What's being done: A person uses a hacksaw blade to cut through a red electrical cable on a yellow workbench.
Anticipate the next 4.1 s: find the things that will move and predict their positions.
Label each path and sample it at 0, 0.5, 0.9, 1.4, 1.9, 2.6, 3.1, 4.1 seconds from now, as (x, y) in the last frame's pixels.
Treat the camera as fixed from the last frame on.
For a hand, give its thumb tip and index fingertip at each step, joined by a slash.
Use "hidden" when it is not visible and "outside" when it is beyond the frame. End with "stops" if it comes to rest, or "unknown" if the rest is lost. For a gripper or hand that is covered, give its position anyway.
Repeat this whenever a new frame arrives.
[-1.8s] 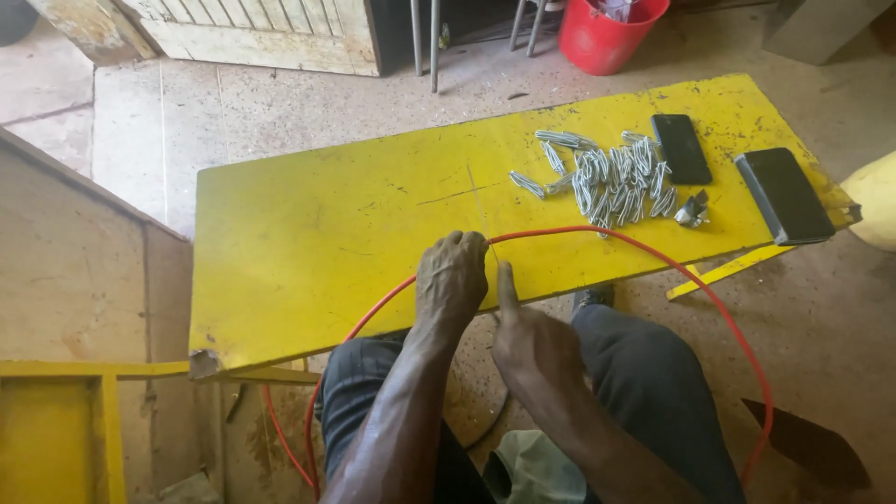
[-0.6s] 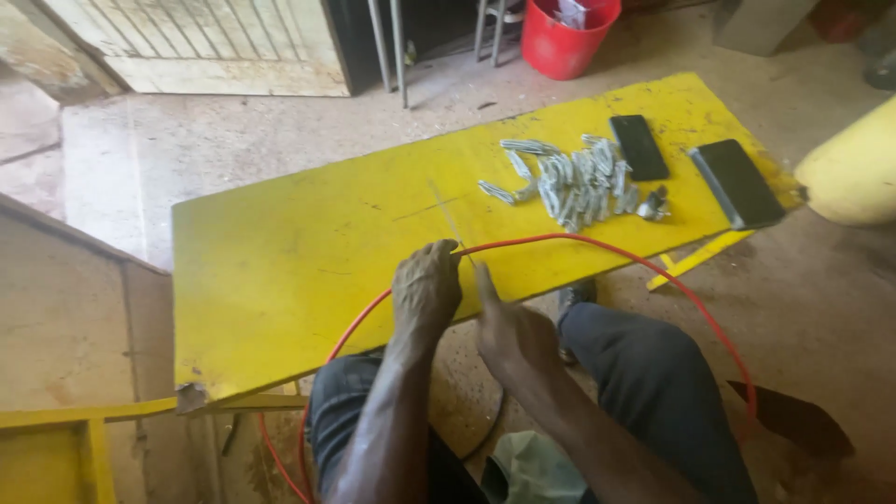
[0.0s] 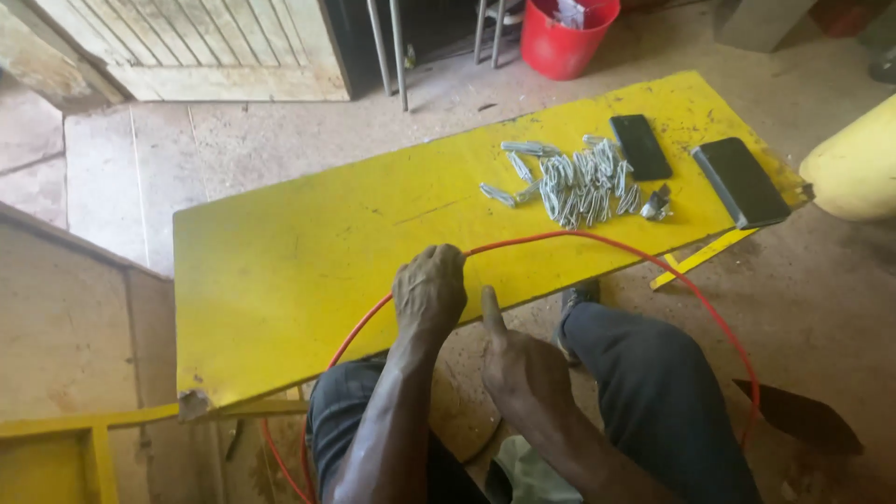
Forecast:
hacksaw blade: (472, 249) (473, 235) (477, 242) (482, 236) (470, 220) (477, 231) (479, 256) (484, 234)
red electrical cable: (476, 251) (482, 248) (485, 249) (493, 252) (495, 253) (502, 267) (482, 249) (495, 245)
left hand: (455, 258)/(455, 272) (467, 253)/(462, 261) (472, 253)/(465, 264) (471, 252)/(471, 273) (472, 253)/(471, 275) (484, 270)/(481, 276) (463, 253)/(463, 263) (478, 249)/(476, 256)
right hand: (491, 345)/(492, 287) (503, 330)/(501, 275) (508, 340)/(504, 281) (501, 328)/(513, 271) (483, 304)/(498, 250) (514, 324)/(507, 266) (512, 345)/(502, 284) (512, 326)/(515, 271)

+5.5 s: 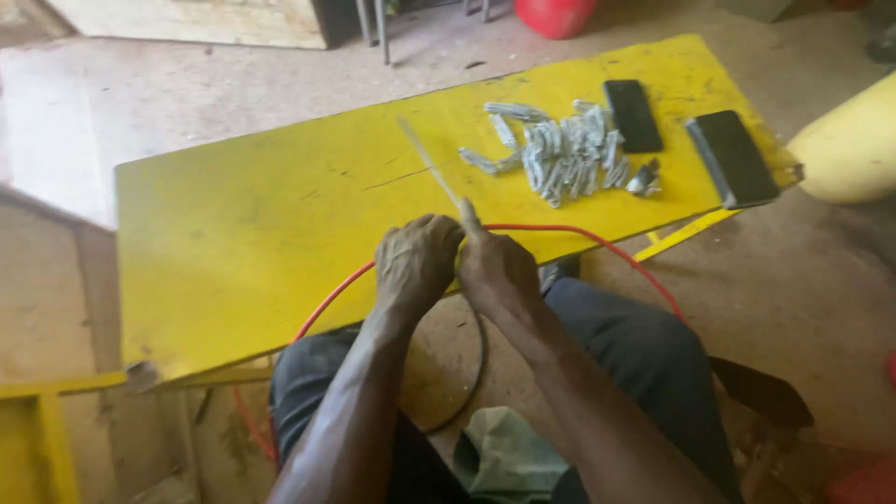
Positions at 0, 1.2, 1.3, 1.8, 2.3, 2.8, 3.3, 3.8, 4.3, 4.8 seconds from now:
hacksaw blade: (434, 169) (452, 182) (444, 180) (462, 211) (478, 238) (469, 201) (469, 208) (466, 194) (445, 177) (454, 187)
red electrical cable: (489, 227) (501, 231) (492, 227) (483, 236) (485, 233) (491, 234) (487, 227) (503, 240) (495, 232) (493, 231)
left hand: (465, 230)/(453, 237) (469, 235)/(458, 244) (457, 232)/(448, 238) (462, 238)/(452, 245) (465, 233)/(450, 247) (472, 236)/(459, 247) (468, 234)/(463, 239) (476, 247)/(467, 255) (463, 242)/(456, 249) (465, 233)/(456, 240)
right hand: (473, 247)/(466, 198) (485, 254)/(479, 207) (480, 260)/(473, 210) (495, 304)/(492, 248) (503, 343)/(503, 286) (493, 300)/(496, 247) (507, 300)/(505, 250) (483, 284)/(489, 222) (480, 247)/(474, 207) (484, 274)/(483, 221)

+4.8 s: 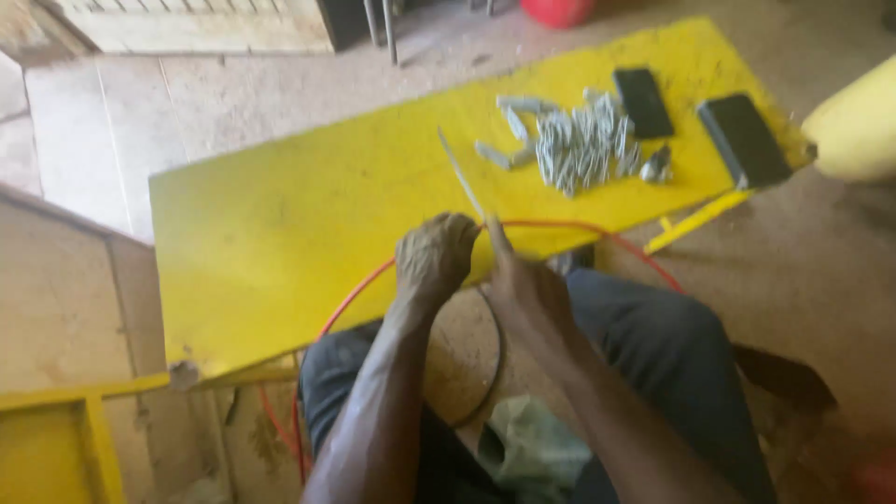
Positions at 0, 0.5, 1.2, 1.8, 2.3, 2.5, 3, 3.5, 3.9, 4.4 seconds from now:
hacksaw blade: (465, 182) (476, 214) (458, 177) (464, 193) (472, 225) (464, 176) (454, 171) (460, 183) (455, 176) (473, 223)
red electrical cable: (504, 224) (487, 220) (511, 232) (488, 221) (478, 222) (497, 220) (499, 224) (496, 223) (500, 231) (478, 218)
left hand: (477, 227)/(468, 235) (468, 222)/(462, 232) (482, 241)/(472, 250) (466, 224)/(460, 233) (460, 226)/(454, 237) (471, 224)/(460, 235) (473, 228)/(464, 236) (468, 226)/(460, 237) (476, 234)/(463, 242) (457, 222)/(451, 232)
right hand: (497, 266)/(494, 214) (517, 303)/(508, 246) (488, 247)/(483, 200) (490, 280)/(489, 227) (510, 321)/(503, 263) (485, 259)/(485, 205) (489, 251)/(482, 205) (492, 269)/(485, 212) (486, 254)/(482, 206) (510, 317)/(501, 260)

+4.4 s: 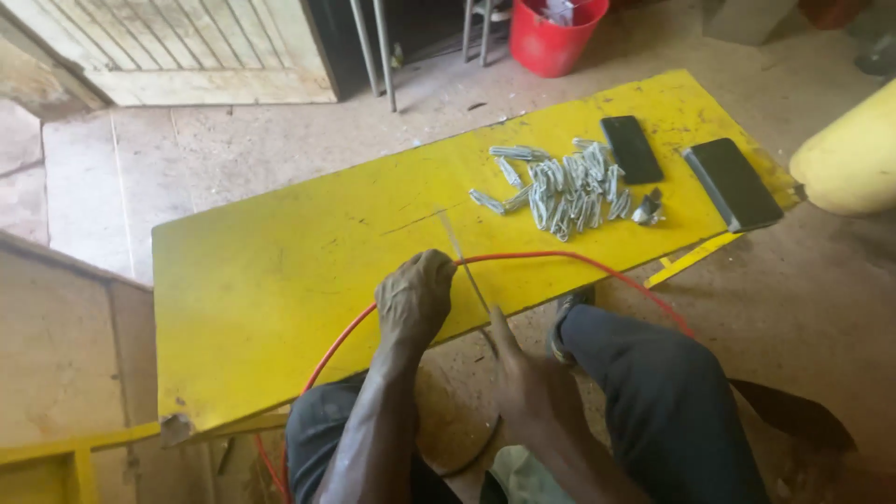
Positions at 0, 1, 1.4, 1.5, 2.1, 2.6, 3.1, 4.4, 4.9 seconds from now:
hacksaw blade: (466, 266) (472, 258) (471, 285) (497, 281) (519, 206) (607, 237) (601, 244) (639, 270) (556, 291)
red electrical cable: (472, 259) (484, 265) (465, 254) (470, 253) (514, 323) (585, 428) (588, 450) outside outside
left hand: (451, 263)/(447, 273) (464, 264)/(452, 283) (444, 258)/(438, 276) (450, 255)/(449, 268) (496, 326)/(494, 328) (579, 457)/(570, 442) (570, 481)/(560, 481) outside outside
right hand: (505, 361)/(495, 302) (489, 339)/(501, 289) (511, 400)/(507, 334) (538, 400)/(545, 337) (553, 300)/(556, 287) (637, 369)/(622, 377) (640, 378)/(634, 373) (681, 427)/(645, 472) (668, 420)/(688, 436)

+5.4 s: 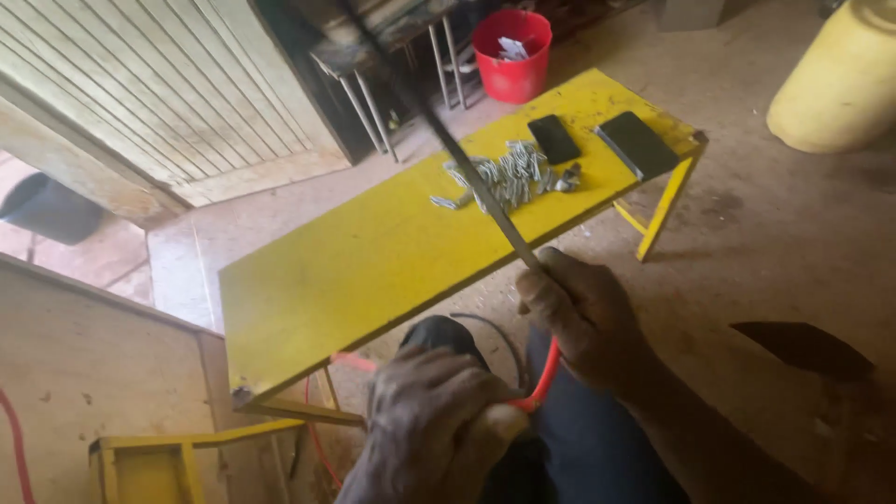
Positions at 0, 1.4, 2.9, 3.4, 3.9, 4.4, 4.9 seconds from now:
hacksaw blade: (451, 146) (464, 203) (466, 258) (474, 269) (457, 248) (463, 250) (475, 267)
red electrical cable: (535, 398) (500, 343) (486, 278) (483, 279) (492, 282) stops
left hand: (526, 405)/(513, 415) (469, 315)/(475, 367) (477, 285)/(470, 302) (478, 286)/(469, 296) (486, 289)/(475, 302) (489, 293)/(473, 305) (485, 291)/(468, 305)
right hand: (530, 278)/(531, 312) (509, 288)/(519, 317) (518, 333)/(507, 290) (523, 354)/(534, 339) (489, 301)/(501, 307) (492, 309)/(502, 306) (506, 325)/(516, 318)

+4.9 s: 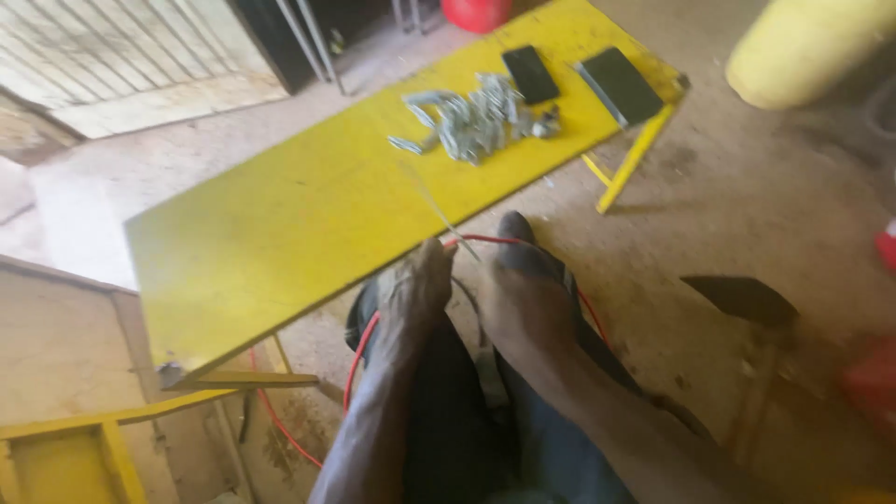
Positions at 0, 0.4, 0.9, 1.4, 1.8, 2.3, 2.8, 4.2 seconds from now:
hacksaw blade: (444, 218) (426, 193) (443, 218) (455, 246) (469, 256) (493, 262) (431, 124) (426, 185)
red electrical cable: (462, 238) (454, 246) (454, 234) (452, 247) (462, 252) (447, 235) (475, 328) (493, 381)
left hand: (453, 245)/(433, 260) (458, 255)/(438, 265) (449, 245)/(432, 257) (451, 261)/(434, 271) (457, 264)/(437, 275) (432, 246)/(425, 271) (441, 326)/(434, 362) (449, 349)/(457, 391)
right hand: (478, 284)/(488, 275) (466, 258)/(471, 266) (490, 304)/(497, 300) (502, 335)/(515, 332) (519, 339)/(528, 339) (557, 345)/(564, 343) (499, 229)/(480, 248) (478, 255)/(482, 303)

